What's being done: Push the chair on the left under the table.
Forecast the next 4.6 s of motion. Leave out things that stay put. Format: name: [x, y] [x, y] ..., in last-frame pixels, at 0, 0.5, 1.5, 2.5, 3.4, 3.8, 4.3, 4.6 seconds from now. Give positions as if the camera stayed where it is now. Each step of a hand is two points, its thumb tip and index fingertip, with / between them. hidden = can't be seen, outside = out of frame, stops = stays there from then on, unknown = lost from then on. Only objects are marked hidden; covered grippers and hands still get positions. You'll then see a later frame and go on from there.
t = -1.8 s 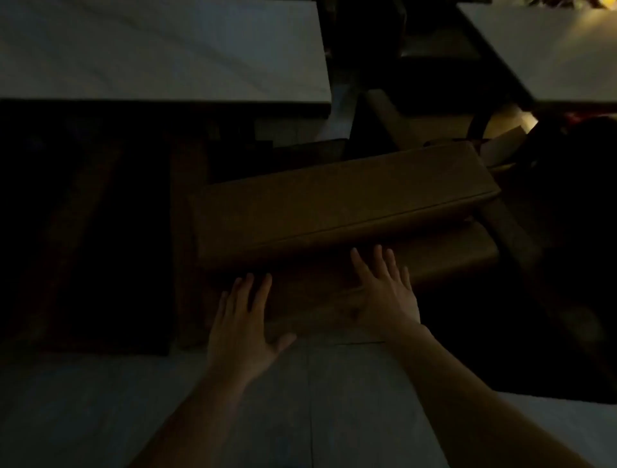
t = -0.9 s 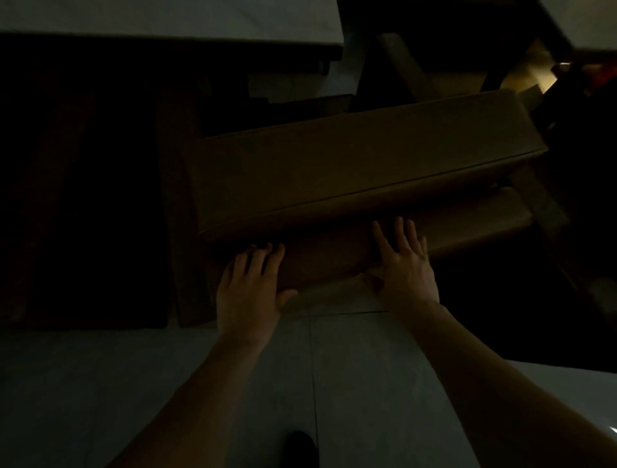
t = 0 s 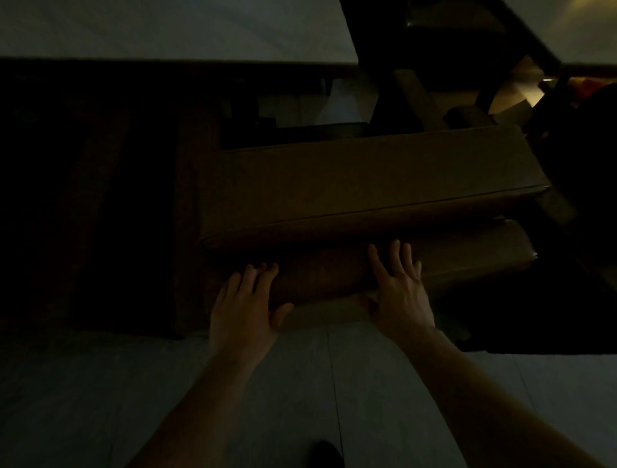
brown leather armchair: [371, 193] [354, 213] [306, 224] stops
brown leather armchair: [583, 198] [583, 198] [583, 198] [583, 198] [543, 210] [541, 193] [546, 191] [538, 193]
left hand: [290, 303]/[272, 267] [274, 339]/[256, 301] outside outside outside outside outside outside
right hand: [352, 290]/[376, 240] [347, 328]/[367, 274] outside outside outside outside outside outside

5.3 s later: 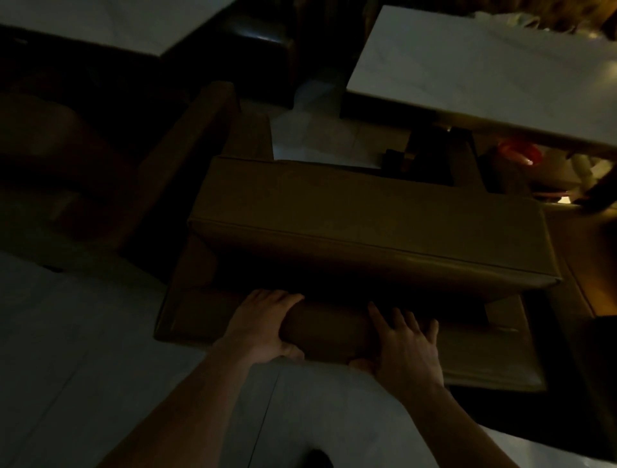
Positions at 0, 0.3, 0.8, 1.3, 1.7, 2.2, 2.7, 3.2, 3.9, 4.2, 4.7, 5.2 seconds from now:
brown leather armchair: [371, 232] [379, 250] outside stops
brown leather armchair: [593, 285] [593, 285] [593, 285] [593, 285] [593, 285] [593, 285] outside outside outside outside outside outside
left hand: [306, 356]/[304, 290] [294, 378]/[299, 306] [355, 414]/[353, 311] outside outside outside outside outside outside outside outside outside
right hand: [347, 353]/[372, 295] [336, 390]/[371, 323] [410, 423]/[451, 344] outside outside outside outside outside outside outside outside outside

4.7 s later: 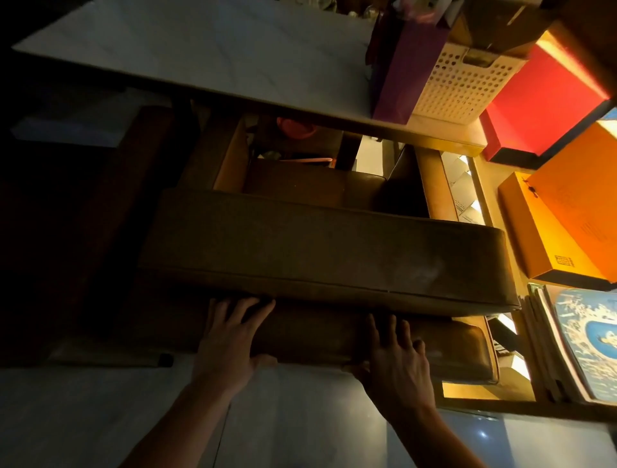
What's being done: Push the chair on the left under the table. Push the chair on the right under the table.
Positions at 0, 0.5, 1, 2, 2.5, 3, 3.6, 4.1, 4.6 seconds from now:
brown leather armchair: [333, 253] [335, 250] [326, 248] [331, 253] [327, 240] [328, 253] [320, 238] [358, 249] [358, 249]
left hand: [278, 354]/[272, 296] [284, 352]/[273, 293] [284, 349]/[274, 292] [263, 367]/[259, 310] [265, 350]/[259, 294] [265, 367]/[258, 308] [276, 365]/[263, 304] [172, 444]/[171, 355] outside
right hand: [344, 363]/[371, 311] [345, 362]/[371, 307] [350, 361]/[373, 309] [335, 380]/[362, 328] [333, 361]/[361, 313] [337, 376]/[365, 325] [343, 376]/[370, 324] [268, 430]/[305, 355] outside

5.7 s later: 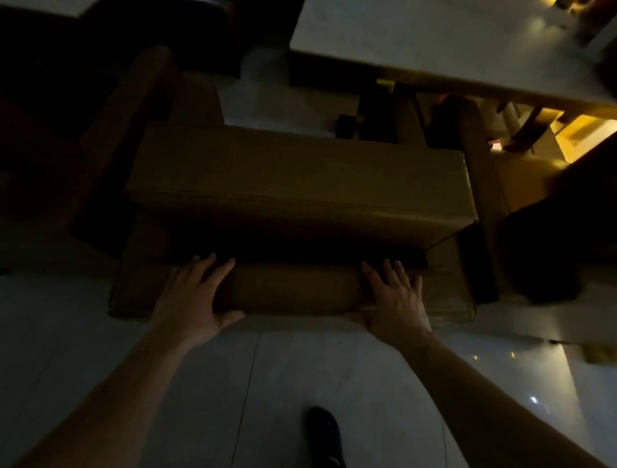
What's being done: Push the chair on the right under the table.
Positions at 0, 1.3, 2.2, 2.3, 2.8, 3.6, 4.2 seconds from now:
brown leather armchair: [304, 183] [309, 139] [307, 139] [308, 139] [313, 137] [315, 148] [326, 176]
left hand: [245, 308]/[230, 254] [219, 227]/[218, 185] [208, 232]/[208, 191] [208, 232]/[208, 191] [216, 222]/[214, 181] [215, 226]/[214, 187] [151, 219]/[152, 181]
right hand: [349, 310]/[366, 257] [307, 241]/[332, 204] [295, 249]/[325, 214] [295, 248]/[324, 213] [301, 237]/[328, 203] [303, 241]/[330, 205] [228, 228]/[258, 195]

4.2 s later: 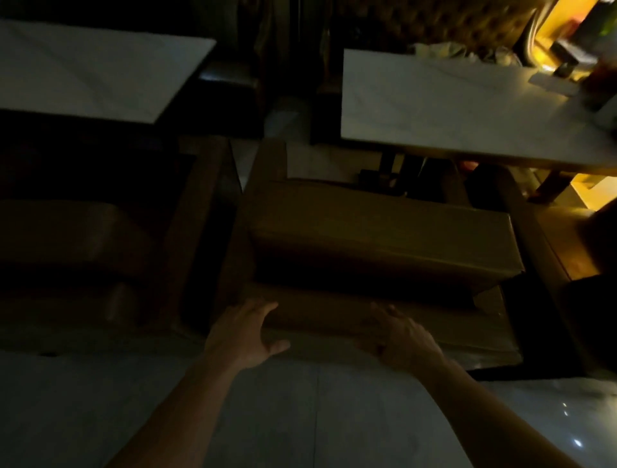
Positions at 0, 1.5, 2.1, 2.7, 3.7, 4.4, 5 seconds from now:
brown leather armchair: [58, 243] [58, 243] [42, 238] [26, 236] outside outside outside
left hand: [291, 341]/[276, 297] outside outside outside outside outside outside
right hand: [358, 342]/[370, 301] outside outside/[12, 281] outside/[9, 286] outside outside outside

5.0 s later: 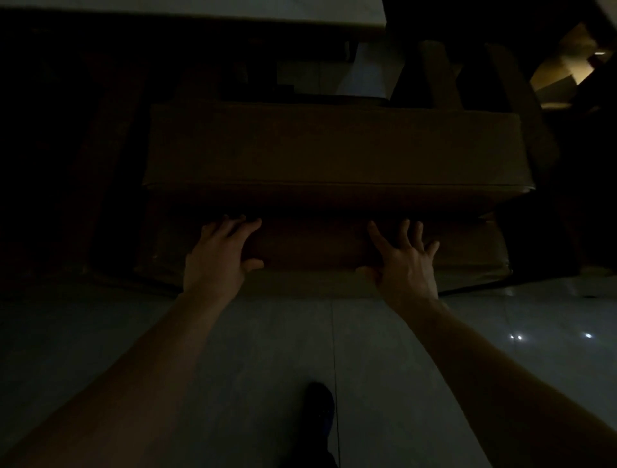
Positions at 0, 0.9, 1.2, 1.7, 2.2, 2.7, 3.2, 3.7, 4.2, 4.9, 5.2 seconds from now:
brown leather armchair: [335, 159] [366, 175] [371, 177] [364, 182] [369, 184] [356, 192] [331, 180] stops
left hand: [261, 259]/[256, 216] [263, 271]/[260, 227] [261, 270]/[258, 227] [260, 268]/[256, 226] [259, 268]/[256, 227] [249, 270]/[247, 230] [256, 289]/[243, 246] [276, 333]/[258, 253] outside/[589, 273] outside outside
right hand: [358, 264]/[374, 219] [365, 275]/[379, 230] [363, 273]/[379, 228] [361, 274]/[378, 230] [360, 273]/[377, 230] [353, 277]/[371, 237] [354, 285]/[362, 242] [429, 360]/[420, 286] outside outside outside

